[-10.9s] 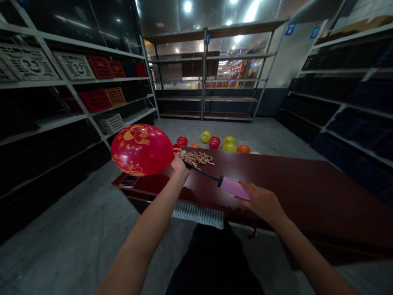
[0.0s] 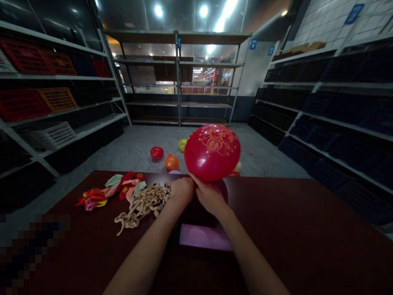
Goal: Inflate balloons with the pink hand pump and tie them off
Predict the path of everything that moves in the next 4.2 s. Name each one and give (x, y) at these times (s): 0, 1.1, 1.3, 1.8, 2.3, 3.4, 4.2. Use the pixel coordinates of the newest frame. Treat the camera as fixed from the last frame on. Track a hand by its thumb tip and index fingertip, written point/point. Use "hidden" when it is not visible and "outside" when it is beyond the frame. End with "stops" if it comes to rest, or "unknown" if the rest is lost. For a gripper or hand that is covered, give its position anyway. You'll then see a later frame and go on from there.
red balloon with gold print: (212, 152) (196, 134) (204, 140) (207, 145) (200, 147) (188, 155) (184, 160)
short beige string: hidden hidden hidden hidden (182, 160) (192, 166) hidden
left hand: (188, 184)/(189, 185) (191, 167)/(192, 170) (183, 170)/(184, 170) (178, 200)/(180, 197) (181, 154)/(181, 153) (193, 168)/(199, 155) (196, 172)/(205, 165)
right hand: (197, 187)/(189, 172) (194, 168)/(192, 166) (197, 161)/(196, 159) (201, 159)/(200, 157) (198, 159)/(198, 157) (191, 163)/(191, 163) (197, 156)/(195, 166)

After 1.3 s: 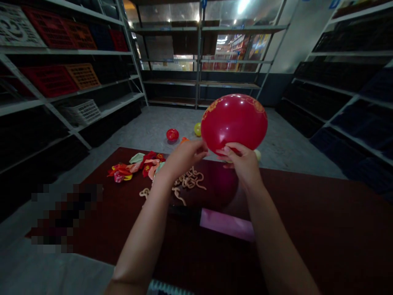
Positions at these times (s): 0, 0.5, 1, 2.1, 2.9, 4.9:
red balloon with gold print: (235, 125) (237, 131) (229, 132) (217, 141) (212, 145) (207, 130)
short beige string: hidden hidden (209, 145) (220, 153) hidden (242, 168)
left hand: (206, 156)/(208, 156) (196, 184)/(197, 181) (208, 139)/(208, 138) (221, 156)/(231, 141) (225, 160)/(236, 154) (236, 163)/(241, 160)
right hand: (223, 147)/(221, 145) (228, 146)/(226, 144) (225, 146)/(224, 144) (220, 150)/(217, 150) (228, 142)/(223, 153) unknown

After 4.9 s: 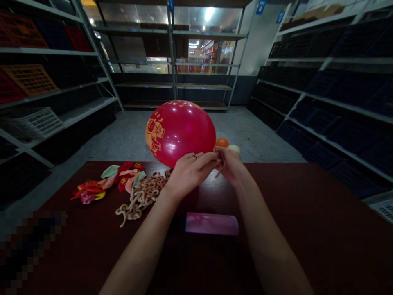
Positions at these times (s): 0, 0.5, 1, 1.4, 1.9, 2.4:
red balloon with gold print: (181, 134) (192, 144) (211, 136) (207, 139) (206, 145) (212, 141)
short beige string: (219, 168) (221, 172) (213, 161) (202, 155) (205, 161) (207, 158)
left hand: (213, 164)/(217, 160) (210, 163)/(212, 160) (206, 155)/(206, 155) (204, 151)/(199, 154) (210, 156)/(209, 158) (210, 149)/(210, 148)

